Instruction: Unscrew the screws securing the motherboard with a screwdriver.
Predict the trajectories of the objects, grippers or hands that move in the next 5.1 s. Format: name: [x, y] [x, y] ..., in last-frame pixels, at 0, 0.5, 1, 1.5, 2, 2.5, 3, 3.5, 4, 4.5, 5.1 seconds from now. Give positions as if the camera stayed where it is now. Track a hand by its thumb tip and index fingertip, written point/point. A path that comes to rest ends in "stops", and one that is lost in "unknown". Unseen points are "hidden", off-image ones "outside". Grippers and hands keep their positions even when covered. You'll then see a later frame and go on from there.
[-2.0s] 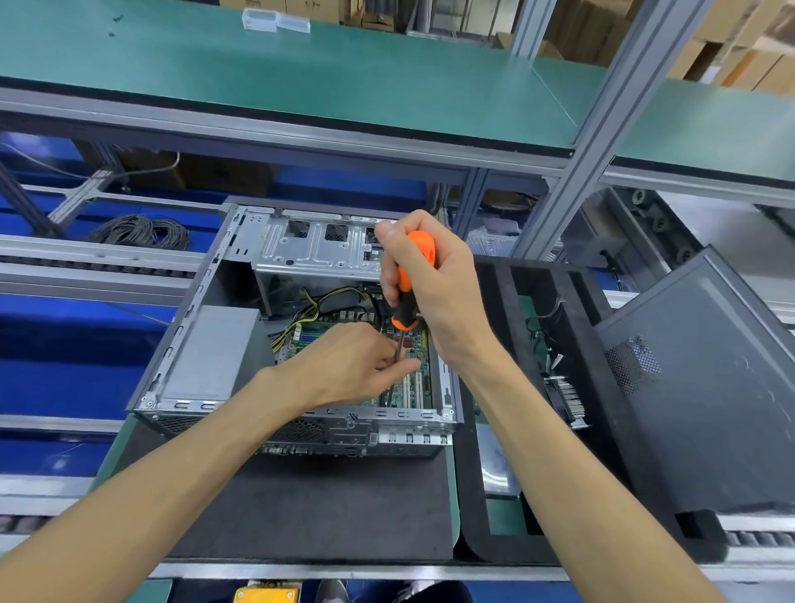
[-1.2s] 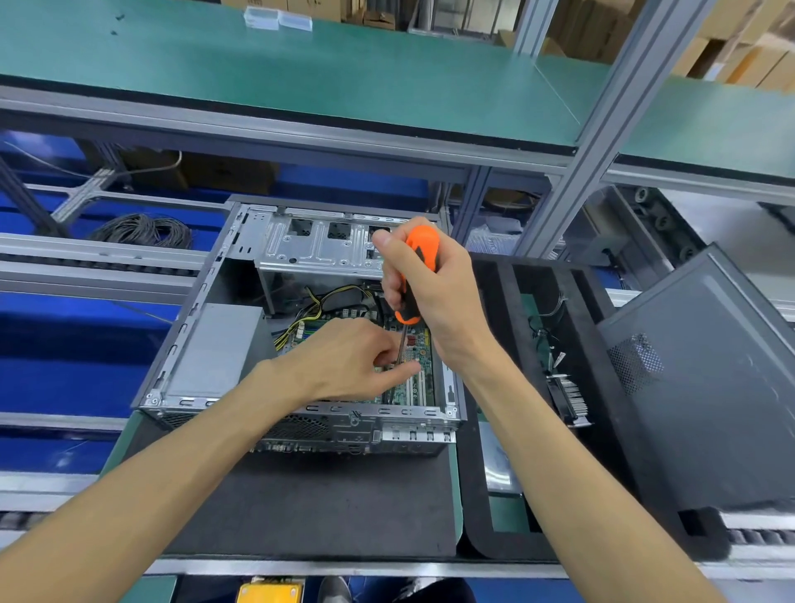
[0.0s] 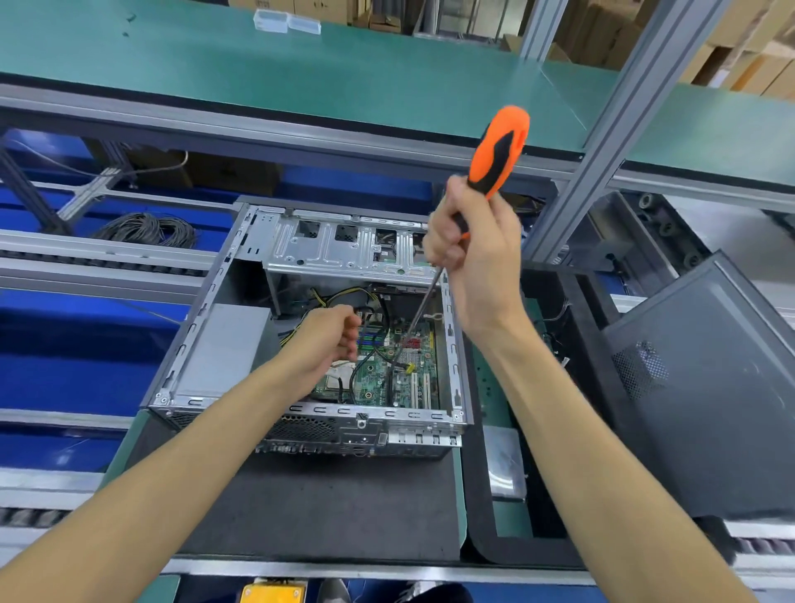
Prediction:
orange and black screwdriver: [467, 218] [514, 176] [706, 213] [691, 264] [632, 170] [446, 255] [463, 251] [464, 250] [468, 256] stops
left hand: [352, 313]/[360, 329] [396, 336]/[383, 352] [483, 299]/[499, 311] [518, 334]/[500, 345] [464, 291]/[488, 304] [418, 380]/[427, 382] [415, 412]/[418, 411] [429, 411]/[419, 416] [432, 415]/[426, 419] stops
right hand: [444, 185]/[457, 215] [501, 134]/[506, 168] [695, 183]/[703, 211] [678, 241]/[690, 267] [610, 143]/[623, 170] [458, 177]/[428, 219] [475, 192]/[453, 240] [470, 195]/[454, 241] [476, 199]/[459, 246] [479, 202]/[459, 250] [483, 206]/[462, 252]

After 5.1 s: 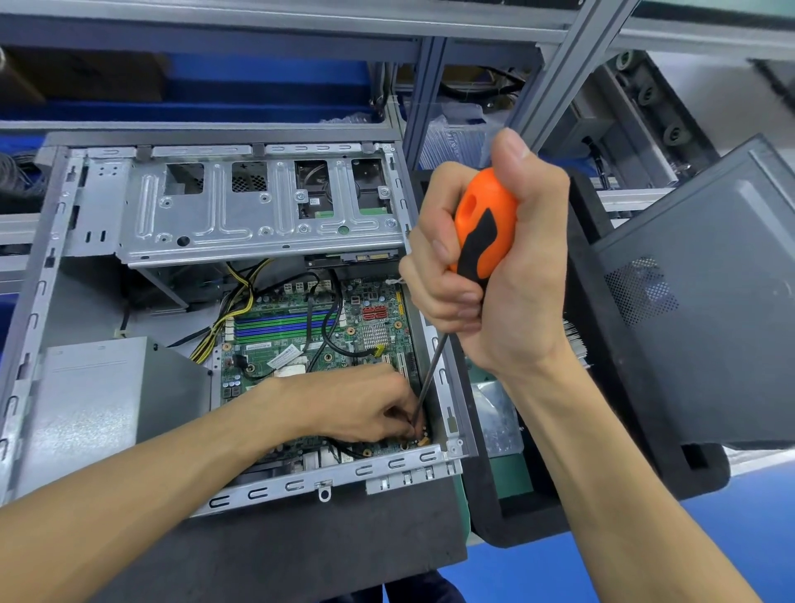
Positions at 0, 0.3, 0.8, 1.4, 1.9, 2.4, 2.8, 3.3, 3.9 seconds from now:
orange and black screwdriver: [471, 264] [469, 290] [481, 353] [491, 420] [502, 418] [472, 411] [460, 391] [447, 369] [494, 334]
left hand: [415, 424]/[411, 431] [417, 428]/[407, 430] [414, 341]/[430, 355] [463, 415]/[460, 409] [454, 400]/[469, 395] [460, 398]/[420, 397] [460, 386]/[420, 395] [461, 389]/[404, 390] [424, 397]/[426, 381]
right hand: [485, 145]/[450, 251] [459, 174]/[448, 288] [451, 223]/[455, 348] [465, 279]/[440, 378] [441, 242]/[506, 365] [415, 245]/[442, 338] [408, 241]/[414, 304] [381, 270]/[412, 295] [424, 276]/[468, 342]

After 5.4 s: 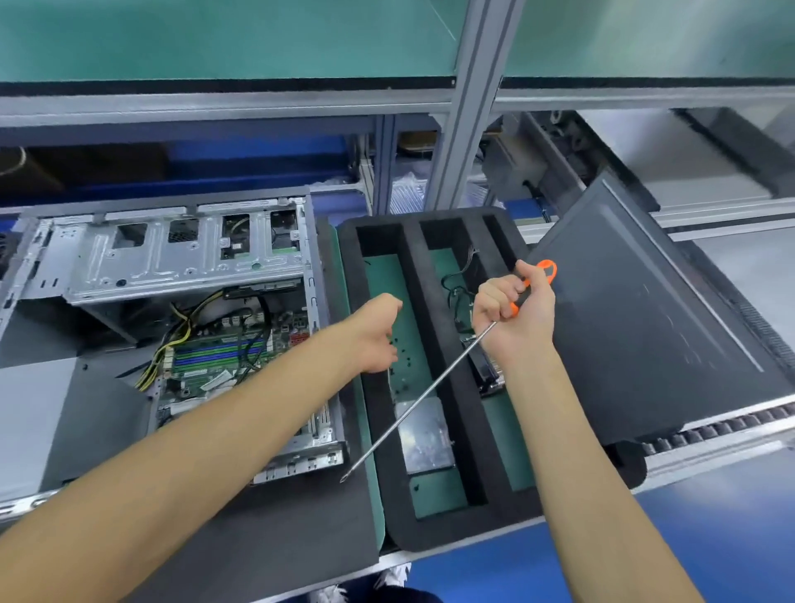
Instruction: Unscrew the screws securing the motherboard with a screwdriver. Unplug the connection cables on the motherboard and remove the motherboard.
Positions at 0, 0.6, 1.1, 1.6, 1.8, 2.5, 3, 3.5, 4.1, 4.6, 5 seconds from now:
orange and black screwdriver: [507, 312] [415, 263] [168, 321] [375, 345] [391, 387] [360, 419] [355, 462] stops
black cable with yellow connector: hidden hidden [242, 361] [242, 361] [247, 363] [266, 370] [250, 371] [248, 353] stops
black cable with orange connector: hidden hidden [221, 408] [221, 408] [221, 408] [221, 408] [221, 408] [204, 408] [178, 415] stops
yellow and black power cable bundle: [176, 338] [176, 338] [176, 338] [176, 338] [176, 338] [176, 338] [176, 338] [177, 333] [171, 325] [172, 320] [174, 315]
left hand: [404, 310]/[391, 324] [340, 301]/[357, 328] [99, 278]/[86, 315] [284, 267]/[297, 266] [291, 326]/[305, 333] [259, 379]/[279, 387] [257, 364]/[253, 321] [241, 351]/[250, 316] [229, 333]/[242, 318] [224, 334]/[250, 323] [224, 333]/[250, 322]
right hand: [510, 267]/[522, 300] [442, 215]/[449, 248] [330, 238]/[252, 297] [390, 306]/[392, 327] [398, 360]/[399, 384] [361, 385]/[368, 376] [320, 311]/[355, 263] [277, 311]/[287, 267] [278, 306]/[288, 266] [294, 290]/[304, 242] [298, 282]/[302, 236]

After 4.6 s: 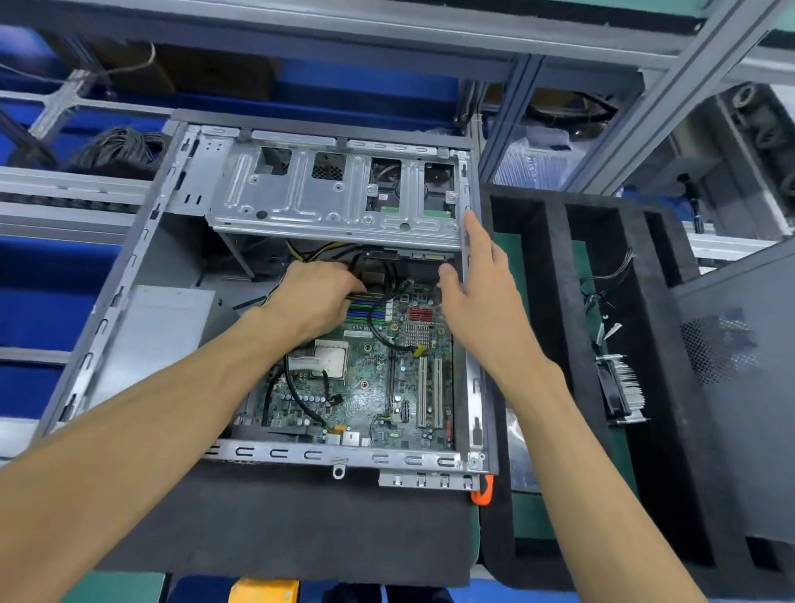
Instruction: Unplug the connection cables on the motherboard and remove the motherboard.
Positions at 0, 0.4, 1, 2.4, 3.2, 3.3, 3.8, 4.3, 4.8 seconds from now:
black cable with yellow connector: [371, 321] [371, 321] [371, 321] [371, 321] [326, 338] [322, 339] [300, 331] [339, 335] [352, 343]
black cable with orange connector: [288, 370] [287, 370] [286, 375] [410, 333] [345, 348] [345, 348] [345, 348] [345, 348] [323, 360]
yellow and black power cable bundle: [296, 264] [299, 258] [298, 255] [283, 277] [295, 264] [296, 265] [256, 263] [282, 274] [282, 274]
left hand: [345, 292]/[370, 284] [344, 290]/[369, 282] [333, 330]/[342, 270] [444, 410]/[460, 345] [325, 324]/[298, 275] [319, 315]/[299, 275] [306, 300]/[257, 270] [357, 318]/[358, 296] [374, 309]/[377, 292]
right hand: [447, 265]/[471, 209] [451, 256]/[469, 200] [449, 259]/[466, 203] [427, 195]/[414, 182] [415, 201]/[411, 188] [415, 201]/[411, 189] [415, 200]/[413, 187] [417, 198]/[413, 186] [453, 213]/[457, 167]

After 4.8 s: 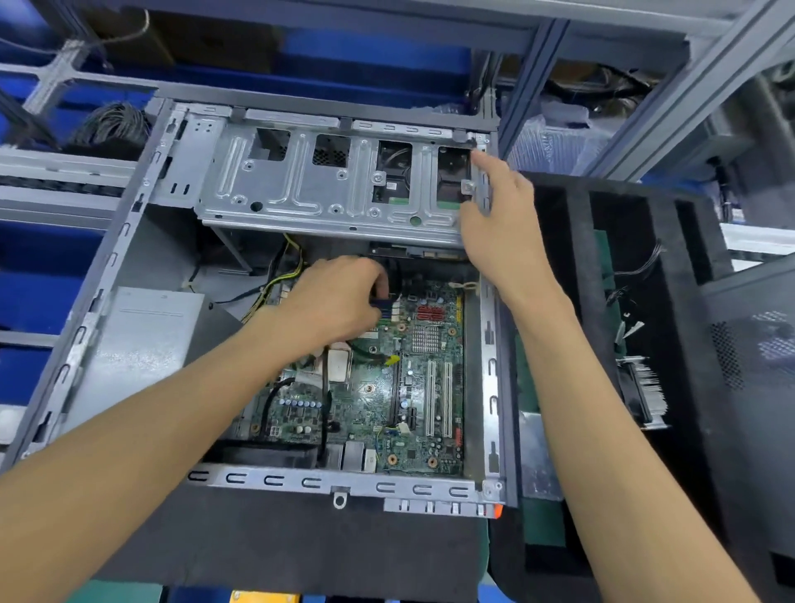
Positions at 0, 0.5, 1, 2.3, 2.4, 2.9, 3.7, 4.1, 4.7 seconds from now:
black cable with yellow connector: [356, 344] [366, 325] [366, 325] [366, 316] [368, 308] [355, 313] [330, 317] [327, 313] [325, 303]
black cable with orange connector: [325, 367] [292, 368] [306, 380] [330, 401] [328, 394] [300, 374] [315, 378] [309, 364] [310, 374]
left hand: [380, 309]/[384, 290] [321, 298]/[337, 265] [380, 348]/[405, 282] [387, 374]/[450, 397] [377, 367]/[442, 379] [332, 342]/[379, 362] [312, 383]/[339, 385] [303, 344]/[344, 337] [340, 396]/[287, 367]

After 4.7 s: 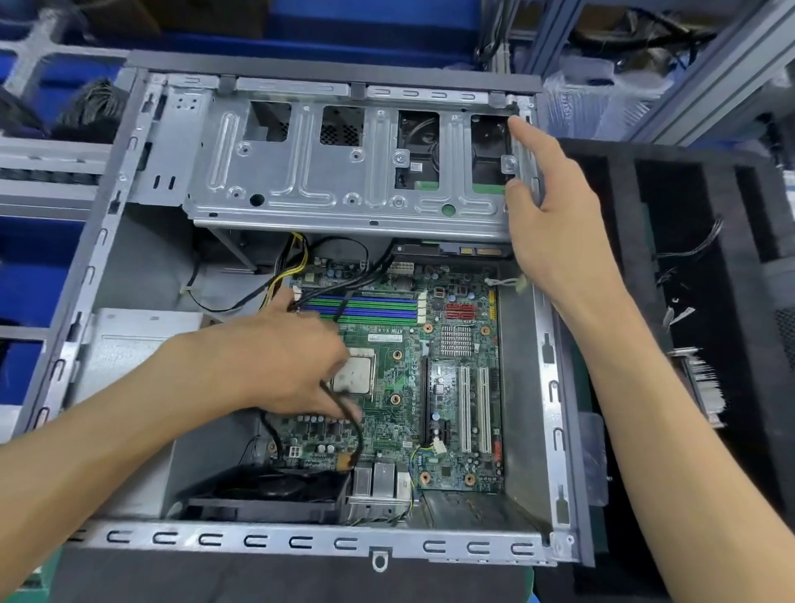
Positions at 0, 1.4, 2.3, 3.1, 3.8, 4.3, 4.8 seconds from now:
green motherboard: [391, 377] [391, 377] [391, 377] [397, 373] [396, 358] [396, 366] [391, 354]
black cable with yellow connector: [342, 308] [377, 330] [436, 323] stops
black cable with orange connector: [329, 389] [373, 342] [301, 390] [306, 391] [306, 391] [355, 329] [336, 382]
left hand: [365, 416]/[303, 381] [387, 350]/[384, 285] [360, 317]/[383, 263] [347, 283]/[380, 254] [383, 323]/[387, 254] [330, 341]/[344, 343] [332, 415]/[345, 366]
right hand: [521, 181]/[520, 116] [519, 178]/[518, 112] [520, 176]/[516, 112] [519, 177]/[516, 112] [520, 178]/[515, 113] [512, 168]/[499, 144] [378, 456]/[395, 423]

